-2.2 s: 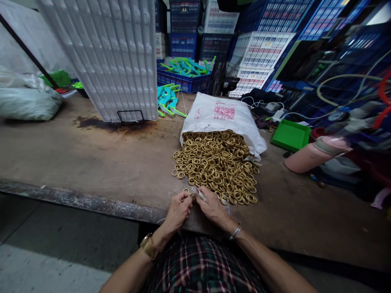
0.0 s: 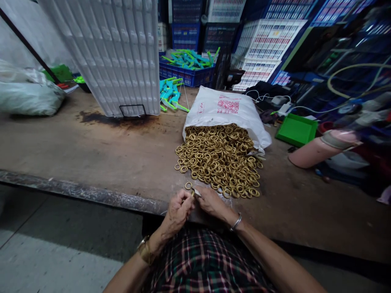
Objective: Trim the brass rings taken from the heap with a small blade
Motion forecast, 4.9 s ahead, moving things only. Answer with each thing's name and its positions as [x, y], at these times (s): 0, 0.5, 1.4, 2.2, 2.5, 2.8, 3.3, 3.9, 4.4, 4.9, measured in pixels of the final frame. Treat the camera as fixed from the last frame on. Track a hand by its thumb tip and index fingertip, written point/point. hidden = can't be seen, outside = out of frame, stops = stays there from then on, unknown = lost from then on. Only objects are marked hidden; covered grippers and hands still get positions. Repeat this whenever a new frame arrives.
small blade with white handle: [197, 192] [189, 184] [207, 190] [202, 200] [201, 200] [204, 191] [194, 179] [199, 186] [210, 186] [210, 187]
bunch of brass rings: hidden [173, 210] hidden hidden hidden hidden [185, 210] [184, 206] hidden hidden
brass ring: hidden hidden [198, 191] [198, 198] [198, 198] [205, 201] hidden hidden hidden hidden
brass ring: hidden hidden hidden hidden hidden hidden hidden hidden [199, 189] [200, 197]
left hand: [196, 196]/[193, 204] [176, 192]/[178, 195] [200, 193]/[200, 195] [200, 196]/[199, 201] [201, 196]/[198, 201] [205, 203]/[202, 210] [190, 194]/[191, 194] [190, 193]/[188, 194] [195, 192]/[196, 186] [197, 196]/[202, 194]
right hand: [199, 197]/[194, 197] [192, 187]/[190, 184] [200, 189]/[200, 194] [205, 205]/[199, 204] [205, 206]/[198, 203] [207, 197]/[201, 193] [197, 181]/[196, 175] [205, 191]/[200, 185] [203, 192]/[205, 195] [205, 200]/[204, 199]

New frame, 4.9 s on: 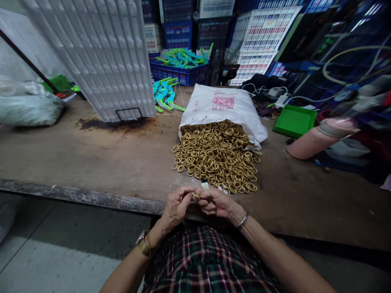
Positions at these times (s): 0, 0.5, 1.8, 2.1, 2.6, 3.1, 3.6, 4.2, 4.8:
small blade with white handle: [205, 185] [202, 189] [195, 196] [199, 191] [219, 189] [217, 188] [213, 185] [210, 190] [201, 198]
brass ring: hidden hidden hidden hidden [213, 189] [209, 187] [204, 195] [199, 194] [197, 196]
left hand: [192, 195]/[197, 192] [194, 195]/[195, 199] [191, 192]/[189, 198] [194, 199]/[192, 207] [195, 196]/[194, 202] [192, 194]/[192, 198] [202, 200]/[204, 193] [200, 196]/[199, 202] [196, 194]/[195, 200]
right hand: [200, 198]/[200, 197] [192, 190]/[197, 198] [201, 200]/[195, 197] [206, 197]/[201, 193] [219, 192]/[218, 188] [216, 192]/[215, 190] [205, 192]/[204, 190] [200, 191]/[201, 197] [206, 202]/[199, 200]

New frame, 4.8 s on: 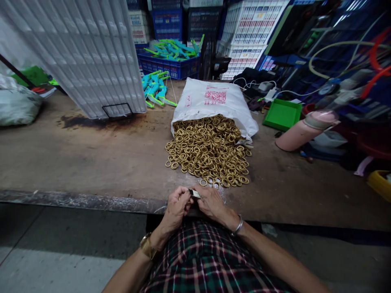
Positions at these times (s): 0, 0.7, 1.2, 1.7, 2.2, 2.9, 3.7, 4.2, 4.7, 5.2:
small blade with white handle: [195, 194] [204, 186] [202, 182] [202, 186] [206, 182] [206, 184] [205, 186] [199, 195] [197, 196] [213, 182]
brass ring: hidden hidden hidden hidden [201, 193] [197, 191] [196, 193] [195, 193] [193, 195] hidden
left hand: [190, 191]/[190, 196] [189, 194]/[188, 202] [186, 194]/[186, 192] [192, 191]/[192, 193] [201, 194]/[201, 191] [198, 192]/[197, 197] [197, 194]/[195, 200] [194, 194]/[193, 198] [196, 197]/[193, 204] [192, 194]/[193, 202]
right hand: [200, 198]/[194, 196] [207, 188]/[204, 186] [205, 186]/[202, 182] [205, 188]/[202, 187] [196, 188]/[198, 189] [197, 184]/[202, 192] [196, 184]/[199, 193] [201, 198]/[197, 200] [203, 199]/[197, 196] [214, 183]/[211, 178]

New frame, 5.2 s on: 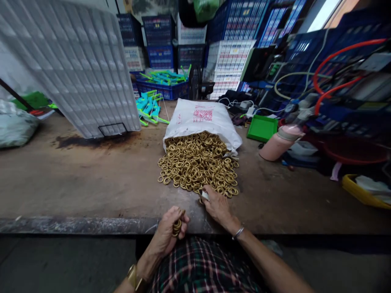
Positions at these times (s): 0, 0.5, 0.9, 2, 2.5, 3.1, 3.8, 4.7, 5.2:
small blade with white handle: [204, 195] [201, 192] [203, 192] [192, 195] [193, 194] [194, 199] [186, 200] [205, 199] [197, 204]
bunch of brass rings: [177, 226] [174, 221] [175, 221] [176, 217] [177, 216] [174, 208] [169, 210] [171, 219] [177, 217]
brass ring: [201, 201] [201, 200] [202, 200] [184, 201] [184, 201] [186, 201] [180, 202] hidden hidden
left hand: [182, 208]/[184, 216] [179, 206]/[179, 209] [178, 205]/[178, 212] [182, 200]/[184, 204] [183, 200]/[184, 206] [184, 201]/[184, 206] [181, 206]/[179, 212] [176, 205]/[178, 204] [181, 203]/[180, 209]
right hand: [205, 196]/[202, 191] [206, 197]/[201, 193] [207, 196]/[202, 195] [185, 195]/[188, 204] [186, 195]/[189, 205] [190, 199]/[188, 204] [193, 203]/[187, 200] [202, 203]/[205, 199] [192, 205]/[193, 205]

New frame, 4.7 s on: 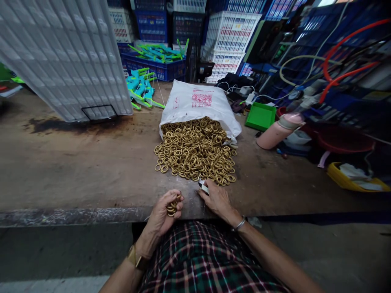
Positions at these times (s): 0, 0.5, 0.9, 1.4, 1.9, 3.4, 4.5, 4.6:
small blade with white handle: [203, 187] [197, 192] [194, 192] [193, 188] [192, 188] [212, 184] [197, 184] [196, 184]
left hand: [177, 195]/[178, 194] [182, 192]/[180, 198] [183, 196]/[181, 203] [184, 196]/[184, 200] [183, 197]/[183, 202] [177, 192]/[179, 197] [178, 187]/[180, 190] [179, 187]/[180, 192]
right hand: [201, 190]/[203, 187] [192, 193]/[193, 193] [185, 191]/[188, 195] [183, 190]/[187, 197] [184, 189]/[184, 195] [210, 185]/[210, 180] [188, 186]/[190, 187] [186, 186]/[189, 187]

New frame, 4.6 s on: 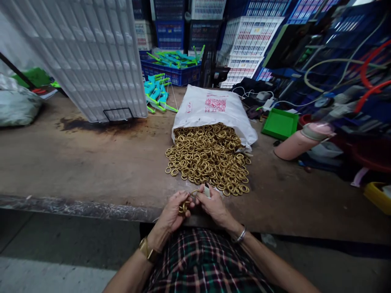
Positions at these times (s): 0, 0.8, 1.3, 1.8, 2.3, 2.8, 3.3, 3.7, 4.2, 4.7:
small blade with white handle: [206, 190] [205, 193] [203, 192] [203, 192] [197, 200] [206, 183] [202, 165] [203, 166] [215, 173] [201, 185]
bunch of brass rings: [183, 208] [185, 211] [186, 212] [186, 213] [184, 214] [183, 215] [181, 214] [179, 210] [184, 207] [183, 194]
brass ring: hidden hidden hidden hidden hidden hidden hidden hidden [208, 172] [193, 187]
left hand: [189, 193]/[189, 197] [191, 194]/[192, 197] [194, 197]/[194, 201] [193, 197]/[191, 202] [190, 197]/[189, 202] [188, 197]/[188, 204] [187, 195]/[190, 197] [184, 195]/[184, 199] [192, 193]/[190, 194] [193, 188]/[194, 188]
right hand: [196, 192]/[199, 193] [194, 195]/[196, 197] [195, 192]/[196, 198] [196, 191]/[195, 198] [200, 204]/[194, 203] [207, 185]/[203, 181] [202, 166]/[200, 161] [207, 169]/[203, 167] [207, 173]/[208, 179] [194, 185]/[198, 191]

